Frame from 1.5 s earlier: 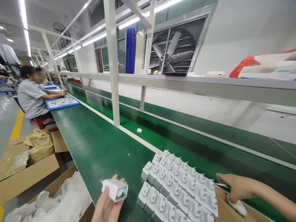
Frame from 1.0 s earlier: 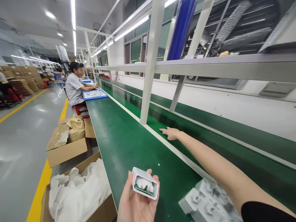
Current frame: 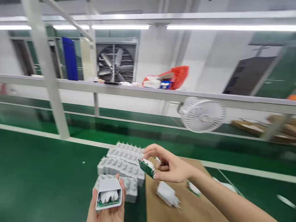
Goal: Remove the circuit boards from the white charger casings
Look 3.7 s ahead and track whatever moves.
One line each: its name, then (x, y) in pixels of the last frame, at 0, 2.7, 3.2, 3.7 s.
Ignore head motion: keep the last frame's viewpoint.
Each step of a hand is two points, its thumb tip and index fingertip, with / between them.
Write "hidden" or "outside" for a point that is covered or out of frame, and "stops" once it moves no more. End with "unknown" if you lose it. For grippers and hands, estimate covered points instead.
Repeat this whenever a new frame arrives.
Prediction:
white charger casing: (109, 193) (207, 208) outside outside
green circuit board with white glue: (109, 198) hidden outside outside
green circuit board with white glue: (147, 167) (223, 186) stops
left hand: (94, 186)/(113, 175) (186, 193)/(197, 183) (201, 207)/(220, 200) (208, 206)/(227, 204)

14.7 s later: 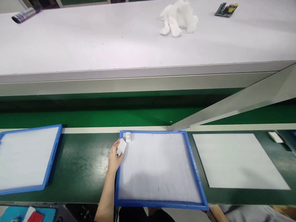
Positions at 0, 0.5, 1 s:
white charger with USB ports: (121, 147) (134, 191) outside
left hand: (124, 149)/(120, 142) (129, 206)/(131, 173) outside

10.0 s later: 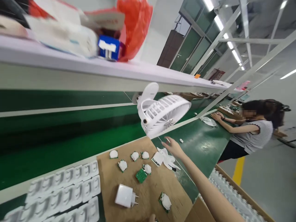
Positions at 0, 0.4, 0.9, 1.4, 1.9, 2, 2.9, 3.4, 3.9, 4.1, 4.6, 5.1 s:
green circuit board with white glue: hidden (148, 129) (166, 179) (170, 186) (170, 186) (170, 186) (170, 186) (170, 186) (170, 186) (170, 186) (170, 186) hidden
white two-pin charger casing: (125, 196) (125, 196) (130, 199) (145, 218) (147, 200) (147, 201) (131, 208) stops
white charger casing with circuit board: (158, 159) (158, 159) (158, 159) (158, 161) (162, 166) (160, 171) (179, 201) (178, 215) (173, 214) (173, 215) (178, 218) (188, 200)
right hand: (162, 142)/(162, 139) (149, 132)/(150, 129) (174, 188)/(170, 181) (167, 175)/(163, 167) (168, 174)/(168, 167) (165, 176)/(165, 170) outside/(177, 195) outside/(179, 210) outside/(176, 214) outside/(176, 214) outside/(177, 213) (188, 214)/(180, 191)

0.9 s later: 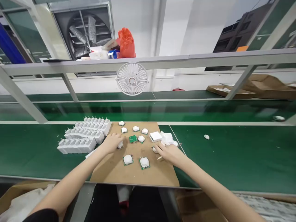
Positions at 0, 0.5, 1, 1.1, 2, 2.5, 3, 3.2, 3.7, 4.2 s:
green circuit board with white glue: (155, 149) (158, 157) (158, 157) (158, 157) (158, 157) (158, 157) (158, 157) (158, 157) (158, 157) hidden
white two-pin charger casing: (120, 144) (120, 149) (126, 142) (126, 144) (117, 146) stops
white charger casing with circuit board: (155, 136) (155, 137) (158, 142) (154, 145) (148, 150) (142, 156) (140, 158) (140, 159) (142, 161) (157, 154)
left hand: (120, 144)/(125, 139) (117, 152)/(120, 143) (124, 145)/(126, 137) (125, 145)/(127, 137) (128, 146)/(132, 147) (130, 150)/(129, 153) (128, 151)/(128, 153) (128, 154)/(128, 154) (132, 149)/(136, 147) (129, 146)/(133, 145)
right hand: (158, 156)/(157, 150) (154, 142)/(153, 136) (154, 141)/(157, 137) (151, 141)/(154, 138) (140, 150)/(141, 138) (134, 158)/(136, 143) (132, 154)/(134, 146) (132, 155)/(135, 147) (135, 163)/(136, 147) (142, 147)/(148, 140)

